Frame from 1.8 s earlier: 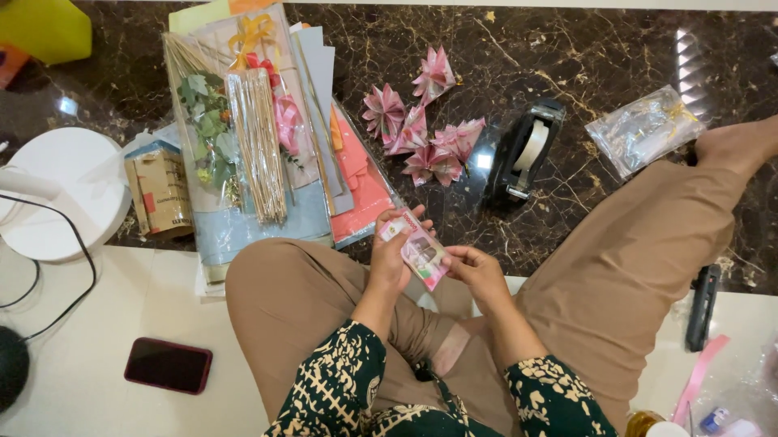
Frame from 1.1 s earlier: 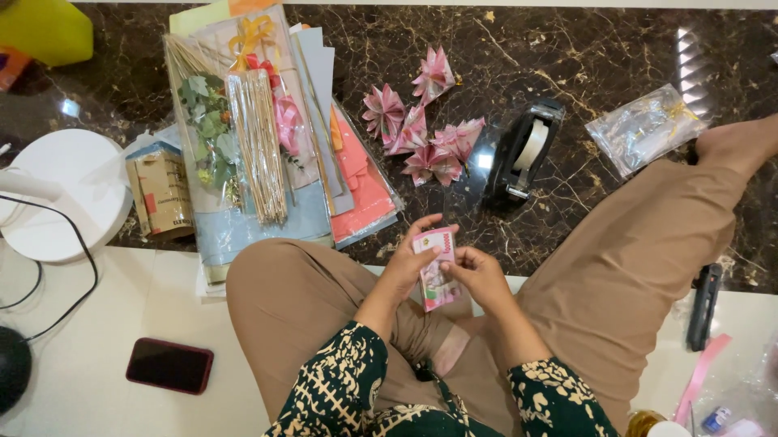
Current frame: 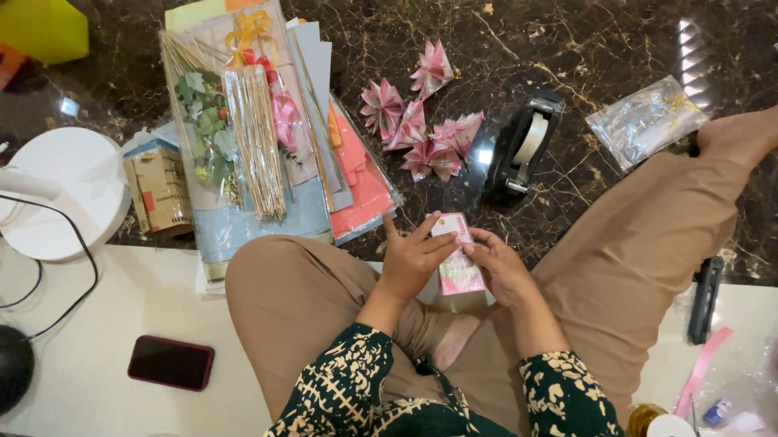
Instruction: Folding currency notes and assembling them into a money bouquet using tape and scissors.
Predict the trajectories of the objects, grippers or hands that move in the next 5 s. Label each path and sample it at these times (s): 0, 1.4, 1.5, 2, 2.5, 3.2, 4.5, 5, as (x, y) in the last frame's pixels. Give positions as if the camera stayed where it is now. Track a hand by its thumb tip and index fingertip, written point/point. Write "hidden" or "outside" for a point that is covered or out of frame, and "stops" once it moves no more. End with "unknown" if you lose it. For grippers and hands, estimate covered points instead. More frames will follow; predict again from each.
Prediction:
stack of pink banknotes: (456, 255) (456, 250) (456, 248) (448, 245) (453, 247) (452, 246) (458, 255) (467, 242)
left hand: (450, 240)/(455, 242) (435, 233)/(438, 233) (441, 233)/(444, 232) (445, 253)/(443, 223) (454, 249)/(446, 235) (443, 239)/(441, 244) (455, 252)/(441, 250) (456, 249)/(457, 226)
right hand: (464, 247)/(467, 230) (460, 244)/(474, 227) (461, 243)/(473, 227) (450, 256)/(453, 236) (449, 257)/(451, 241) (456, 246)/(457, 236) (454, 258)/(457, 240) (473, 243)/(477, 233)

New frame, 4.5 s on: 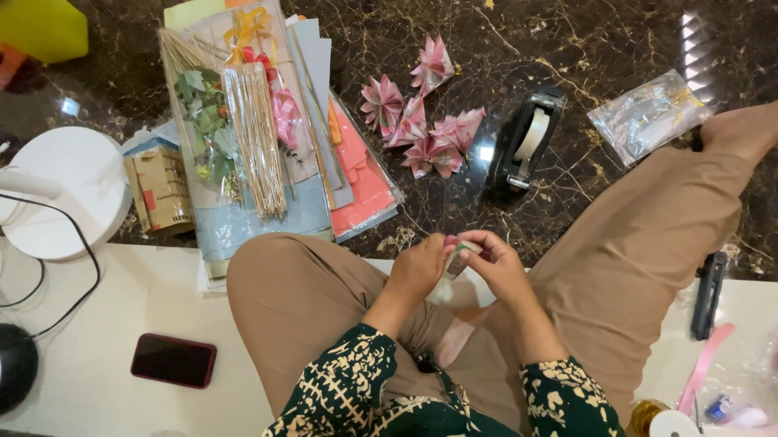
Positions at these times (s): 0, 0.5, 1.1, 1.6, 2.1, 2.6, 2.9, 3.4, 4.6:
stack of pink banknotes: (458, 252) (467, 239) (468, 237) (468, 242) (466, 269) (459, 262) (452, 250) (462, 252) (435, 234)
left hand: (455, 250)/(441, 247) (456, 246)/(457, 223) (444, 243)/(453, 233) (477, 268)/(440, 216) (492, 297)/(470, 237) (481, 281)/(461, 241) (465, 265)/(447, 229) (470, 269)/(453, 212) (417, 245)/(420, 234)
right hand: (454, 255)/(457, 237) (473, 240)/(478, 230) (466, 242)/(471, 222) (493, 227)/(488, 225) (468, 242)/(462, 247) (463, 247)/(454, 242) (445, 267)/(462, 234) (477, 242)/(472, 245) (660, 389)/(717, 365)

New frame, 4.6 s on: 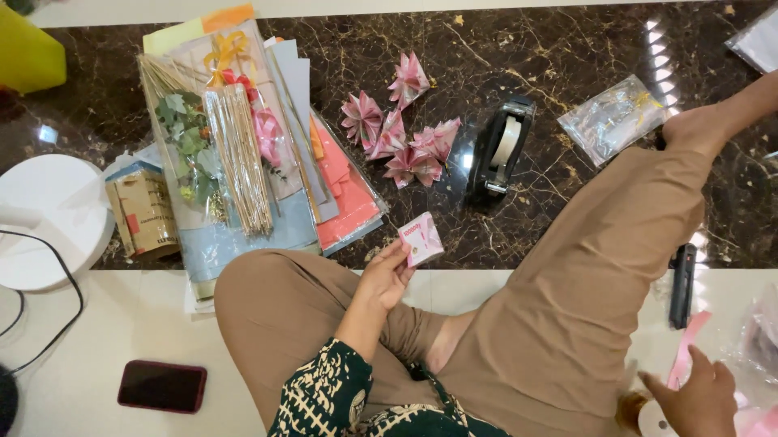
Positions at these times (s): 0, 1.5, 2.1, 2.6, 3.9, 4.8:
stack of pink banknotes: (421, 239) (409, 231) (397, 233) (436, 265) hidden (438, 255)
white spool of gold wire: (648, 416) (461, 243) (456, 242) (450, 232) (442, 240) (429, 225)
left hand: (403, 250)/(407, 239) (398, 240)/(396, 232) (387, 239)/(374, 229) (426, 265)/(431, 248) (445, 263)/(445, 266) (425, 255)/(423, 245)
right hand: (645, 378)/(697, 351) (452, 238)/(465, 230) (476, 244)/(486, 234) (460, 247)/(463, 231) (463, 241)/(464, 237) (490, 223)/(490, 210)

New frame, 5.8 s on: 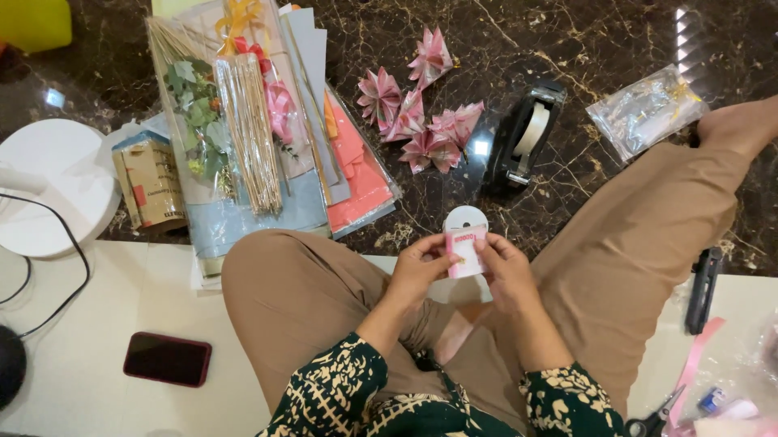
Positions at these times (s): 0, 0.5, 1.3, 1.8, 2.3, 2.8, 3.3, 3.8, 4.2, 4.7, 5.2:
stack of pink banknotes: (466, 252) (468, 257) (458, 247) (444, 242) (445, 243) (448, 246) (449, 248) (439, 246) stops
gold twist tie: (480, 233) (474, 232) (463, 229) (483, 224) (483, 233) (482, 234) (473, 242) (470, 224) (470, 227) (468, 229) (460, 272)
left hand: (456, 256)/(449, 236) (461, 258)/(457, 231) (467, 260)/(463, 232) (438, 246)/(454, 231) (431, 249)/(449, 231) (434, 255)/(451, 241) (434, 255)/(451, 242) (436, 247)/(438, 238) stops
right hand: (478, 242)/(477, 233) (473, 244)/(465, 243) (461, 248)/(468, 255) (503, 235)/(506, 218) (502, 240)/(500, 239) (504, 234)/(497, 236) (488, 241)/(480, 240) (485, 243)/(487, 224) (488, 231)/(475, 232) (490, 232)/(484, 226) (479, 231)/(467, 230)

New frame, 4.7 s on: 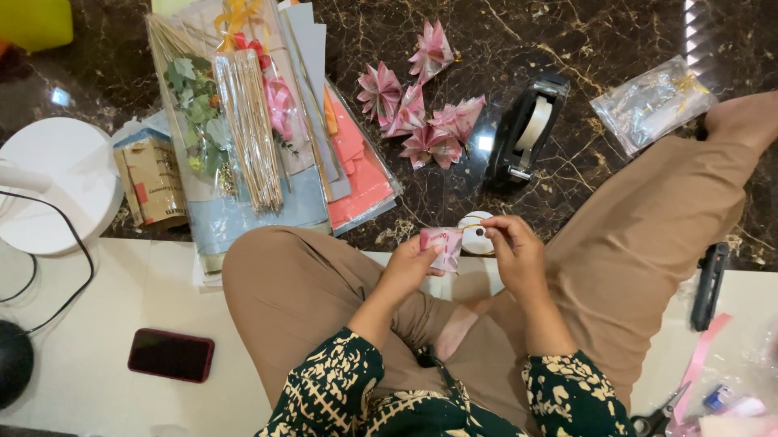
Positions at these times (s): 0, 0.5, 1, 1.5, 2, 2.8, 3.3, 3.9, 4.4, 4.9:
stack of pink banknotes: (441, 248) (443, 249) (433, 239) (429, 238) (426, 236) (424, 235) (425, 235) (454, 228) (450, 239) (449, 244)
gold twist tie: (468, 227) (459, 271) (456, 237) (456, 241) (458, 243) (456, 246) (453, 244) (460, 233) (460, 244) (456, 248)
left hand: (438, 248)/(442, 239) (440, 249)/(443, 240) (430, 241)/(431, 233) (427, 239)/(427, 232) (422, 237)/(421, 231) (420, 234)/(420, 228) (421, 235)/(424, 230) (413, 217)/(421, 212) (438, 236)/(433, 231) (433, 238)/(431, 235)
right hand: (490, 231)/(484, 225) (478, 229)/(467, 229) (446, 260)/(458, 213) (446, 262)/(448, 219) (447, 252)/(450, 235) (451, 249)/(453, 241) (457, 242)/(456, 238) (473, 238)/(473, 238) (472, 250)/(469, 246) (462, 255)/(464, 250)

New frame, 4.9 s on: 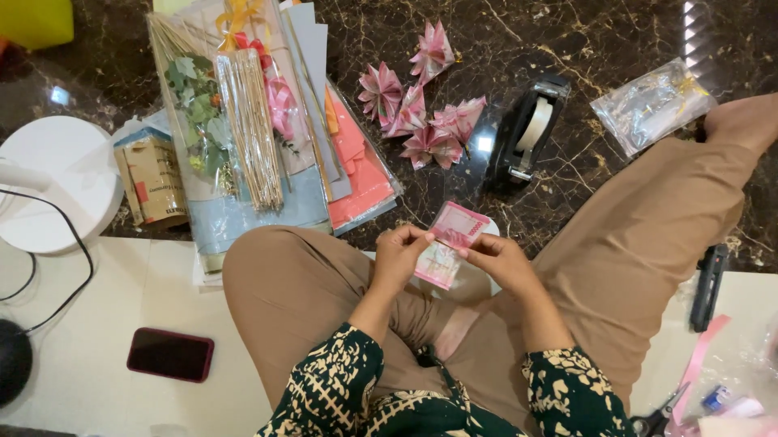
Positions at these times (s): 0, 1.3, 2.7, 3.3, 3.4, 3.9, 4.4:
gold twist tie: (456, 248) (457, 241) (460, 247) (459, 248) (459, 248) (470, 249) (474, 246)
left hand: (433, 237)/(431, 235) (435, 237)/(430, 232) (446, 250)/(441, 239) (444, 248)/(439, 243) (445, 247)/(440, 242) (450, 248)/(445, 245) (428, 234)/(432, 232)

